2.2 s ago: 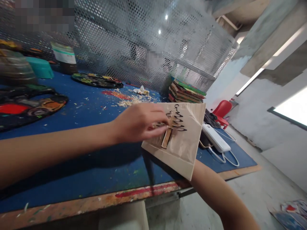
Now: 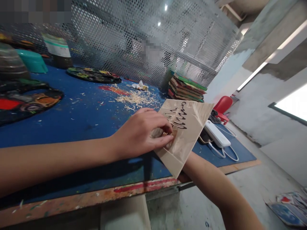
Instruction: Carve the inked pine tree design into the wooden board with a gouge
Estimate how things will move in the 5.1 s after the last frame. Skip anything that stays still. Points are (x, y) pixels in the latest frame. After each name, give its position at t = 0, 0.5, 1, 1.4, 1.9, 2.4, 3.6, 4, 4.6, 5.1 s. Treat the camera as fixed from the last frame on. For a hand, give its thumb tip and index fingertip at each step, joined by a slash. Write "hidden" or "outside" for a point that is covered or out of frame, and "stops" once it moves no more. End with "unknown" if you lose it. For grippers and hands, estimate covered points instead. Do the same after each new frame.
wooden board with inked pine tree: hidden hidden (125, 154) (107, 158) (105, 159) stops
wooden-handled carving gouge: hidden hidden hidden (152, 132) (144, 170) (142, 172) (143, 173) (141, 172) (140, 171) (136, 169)
left hand: (170, 135)/(168, 135) (155, 111)/(155, 87) (100, 137)/(99, 144) outside/(108, 204) (117, 202)/(119, 189) (121, 210)/(125, 190) (123, 206)/(125, 199) (122, 204)/(125, 196) (125, 202)/(128, 191) (124, 203)/(127, 193)

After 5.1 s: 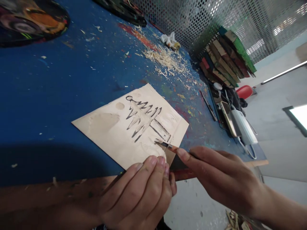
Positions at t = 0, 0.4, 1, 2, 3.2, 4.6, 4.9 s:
wooden-handled carving gouge: (182, 153) (181, 153) hidden (190, 156) hidden (179, 154) (177, 153)

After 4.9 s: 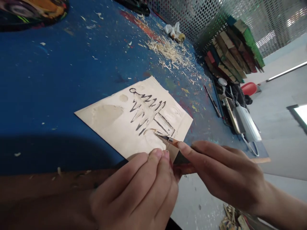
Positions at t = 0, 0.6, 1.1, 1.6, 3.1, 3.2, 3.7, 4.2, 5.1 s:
wooden board with inked pine tree: (139, 122) (139, 122) (139, 122) (139, 122) (146, 129) (146, 132) stops
wooden-handled carving gouge: (182, 146) (195, 153) (195, 156) (190, 151) (213, 109) (216, 105) stops
left hand: (163, 176)/(174, 170) (169, 180)/(175, 165) (166, 178)/(176, 167) (171, 174)/(177, 169) (117, 216)/(152, 200) (91, 214)/(139, 207) (97, 226)/(128, 205) (100, 220)/(127, 201) (99, 222)/(128, 199)
right hand: (192, 170)/(177, 149) (215, 170)/(191, 162) (219, 190)/(193, 164) (206, 174)/(188, 153) (201, 111)/(200, 99) (187, 136)/(181, 110) (147, 172)/(130, 135) (152, 155)/(144, 146) (145, 136)/(146, 140)

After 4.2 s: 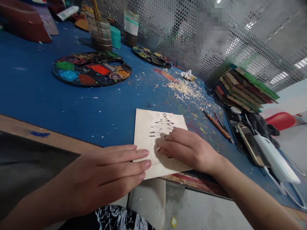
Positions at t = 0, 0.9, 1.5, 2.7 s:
left hand: (130, 183)/(144, 180) (129, 184)/(145, 180) (131, 182)/(153, 182) (132, 174)/(150, 174)
right hand: (164, 152)/(159, 148) (160, 139)/(161, 144) (160, 139)/(160, 144) (209, 101)/(214, 106)

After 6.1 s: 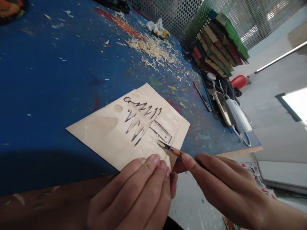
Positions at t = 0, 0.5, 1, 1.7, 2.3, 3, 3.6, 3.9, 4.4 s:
wooden-handled carving gouge: (185, 157) (183, 152) (180, 150) (202, 136) (205, 124) stops
right hand: (200, 181)/(180, 165) (192, 163)/(182, 152) (187, 160)/(180, 152) (202, 140)/(196, 132) (166, 168)/(152, 153) (170, 162)/(163, 150) (175, 94)/(174, 69) (158, 156)/(150, 141) (161, 167)/(164, 160)

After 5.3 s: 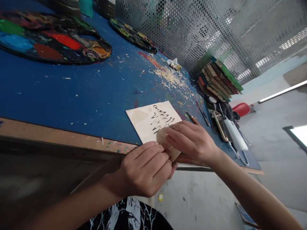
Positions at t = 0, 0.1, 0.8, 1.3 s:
wooden-handled carving gouge: (195, 121) (195, 121) (195, 121) (209, 123)
left hand: (174, 163)/(170, 162) (174, 163)/(170, 162) (170, 165)/(170, 162) (159, 169)/(168, 160)
right hand: (171, 150)/(165, 137) (170, 149)/(164, 136) (199, 97)/(197, 91) (204, 129)/(199, 124)

